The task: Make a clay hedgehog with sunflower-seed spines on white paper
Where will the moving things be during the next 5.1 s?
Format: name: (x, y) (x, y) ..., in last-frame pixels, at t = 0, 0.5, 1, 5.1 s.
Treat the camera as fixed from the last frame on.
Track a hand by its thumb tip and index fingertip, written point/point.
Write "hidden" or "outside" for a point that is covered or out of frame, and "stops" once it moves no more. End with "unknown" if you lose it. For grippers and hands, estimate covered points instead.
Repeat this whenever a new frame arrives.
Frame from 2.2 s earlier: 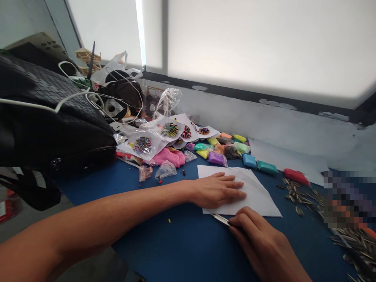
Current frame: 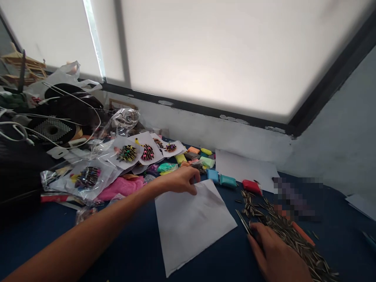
metal craft knife: (245, 224) (239, 211) (240, 205) (236, 210)
creased white paper sheet: (193, 221) (195, 168) (211, 148) (215, 257)
smooth white paper sheet: hidden hidden (204, 126) (200, 167)
left hand: (195, 192)/(197, 184) (192, 151)/(191, 153) (189, 142)/(194, 146) (205, 198)/(207, 229)
right hand: (250, 234)/(248, 232) (244, 219)/(243, 217) (245, 213)/(245, 218) unknown

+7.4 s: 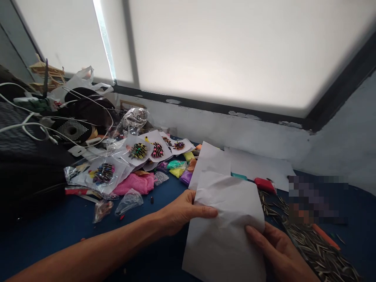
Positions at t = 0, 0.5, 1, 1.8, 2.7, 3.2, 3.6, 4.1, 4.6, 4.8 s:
creased white paper sheet: (226, 226) (240, 233) (234, 224) (222, 230) (222, 205) (229, 224) (229, 234) (228, 238) (226, 246) (223, 252)
left hand: (221, 213)/(221, 207) (225, 235)/(231, 229) (218, 231)/(218, 233) (202, 207)/(206, 196) (216, 188)/(219, 189) (230, 218)/(230, 214) (228, 218)/(231, 223) (227, 216)/(224, 232) (228, 216)/(225, 232) (226, 212)/(225, 207)
right hand: (243, 223)/(230, 219) (260, 239)/(246, 216) (244, 233)/(237, 240) (239, 231)/(238, 218) (256, 213)/(241, 206) (237, 223)/(231, 234) (240, 224)/(228, 220) (243, 221)/(232, 216) (242, 222)/(229, 217) (237, 228)/(226, 224)

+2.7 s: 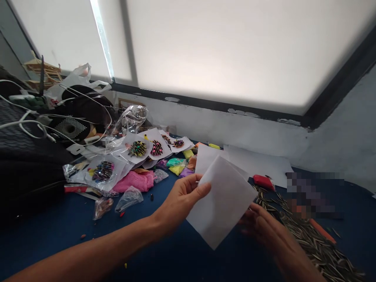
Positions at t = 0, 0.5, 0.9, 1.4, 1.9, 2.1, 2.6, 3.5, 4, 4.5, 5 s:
creased white paper sheet: (221, 201) (228, 219) (228, 228) (228, 233) (225, 240) (222, 246) (219, 252) (212, 249) (221, 251) (227, 244) (236, 229)
left hand: (215, 184)/(218, 185) (229, 213)/(229, 209) (227, 213)/(230, 218) (226, 211)/(223, 227) (227, 211)/(224, 227) (226, 207)/(224, 203) (222, 206)/(222, 212) (216, 197)/(216, 203) (223, 204)/(220, 205) (225, 213)/(223, 226) (228, 223)/(226, 238)
right hand: (255, 208)/(240, 201) (236, 218)/(230, 229) (239, 218)/(227, 215) (242, 216)/(231, 212) (241, 217)/(229, 213) (236, 222)/(226, 219) (237, 220)/(235, 210) (232, 222)/(231, 212) (236, 217)/(241, 240) (243, 214)/(244, 229) (259, 208)/(262, 230)

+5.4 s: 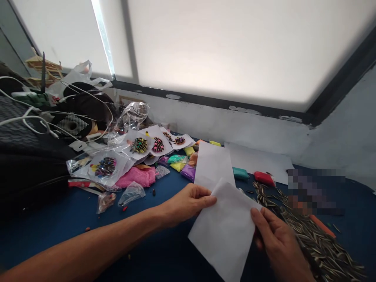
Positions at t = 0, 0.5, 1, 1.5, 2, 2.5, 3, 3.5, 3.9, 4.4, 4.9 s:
creased white paper sheet: (226, 230) (211, 243) (206, 263) (228, 234) (211, 262) (227, 238) (209, 248) (211, 253) (218, 234) (217, 229) (215, 254)
left hand: (225, 200)/(221, 212) (222, 207)/(210, 218) (226, 239)/(209, 249) (216, 197)/(204, 203) (220, 217)/(212, 219) (222, 204)/(217, 204) (223, 215)/(221, 213) (218, 200)/(211, 206) (223, 222)/(219, 221) (221, 216)/(219, 217) (217, 244)/(214, 246)
right hand: (248, 207)/(250, 229) (236, 213)/(235, 228) (226, 224)/(240, 252) (249, 206)/(255, 229) (224, 237)/(229, 256) (239, 212)/(236, 226) (232, 224)/(236, 242) (230, 218)/(235, 242) (244, 212)/(241, 225) (235, 214)/(235, 241) (229, 227)/(223, 234)

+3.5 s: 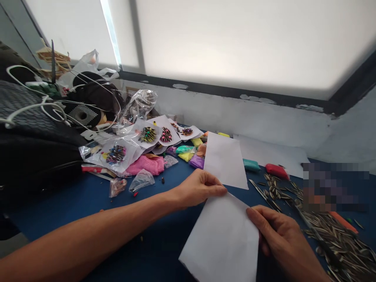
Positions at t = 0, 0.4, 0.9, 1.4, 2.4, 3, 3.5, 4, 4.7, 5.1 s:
creased white paper sheet: (224, 240) (231, 221) (230, 217) (228, 241) (249, 207) (232, 247) (229, 219) (225, 243) (211, 209) (208, 222)
left hand: (231, 189)/(223, 195) (237, 210)/(231, 209) (235, 203)/(232, 206) (230, 231)/(226, 233) (247, 223)/(230, 224) (243, 209)/(236, 200) (236, 191)/(227, 187) (254, 205)/(236, 205) (223, 177)/(214, 179) (220, 187)/(221, 193)
right hand: (244, 206)/(249, 230) (260, 200)/(255, 215) (250, 203)/(248, 230) (244, 215)/(236, 222) (269, 197)/(260, 202) (248, 214)/(244, 221) (250, 206)/(248, 219) (243, 218)/(239, 230) (229, 235)/(241, 253) (227, 261)/(238, 274)

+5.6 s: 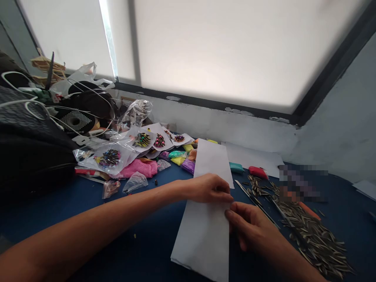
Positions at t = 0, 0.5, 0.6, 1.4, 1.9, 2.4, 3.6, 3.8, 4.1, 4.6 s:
metal craft knife: (254, 202) (254, 202) (254, 202) (251, 197) (250, 199) (246, 197) (240, 205) (239, 205) (237, 203) (235, 203)
creased white paper sheet: (203, 235) (201, 200) (200, 196) (199, 230) (194, 223) (194, 220) (203, 202) stops
left hand: (231, 199)/(225, 203) (221, 169)/(214, 174) (217, 166)/(211, 171) (232, 235)/(222, 204) (227, 214)/(226, 198) (223, 208)/(215, 186) (217, 212)/(217, 187) (216, 212)/(214, 184) (213, 211)/(217, 184) (209, 207)/(220, 184)
right hand: (218, 211)/(226, 223) (213, 218)/(220, 238) (209, 227)/(219, 245) (257, 202)/(257, 206) (258, 206)/(256, 210) (256, 206)/(254, 209) (243, 204)/(253, 216) (241, 204)/(251, 217) (238, 202)/(248, 214) (238, 205)/(244, 217)

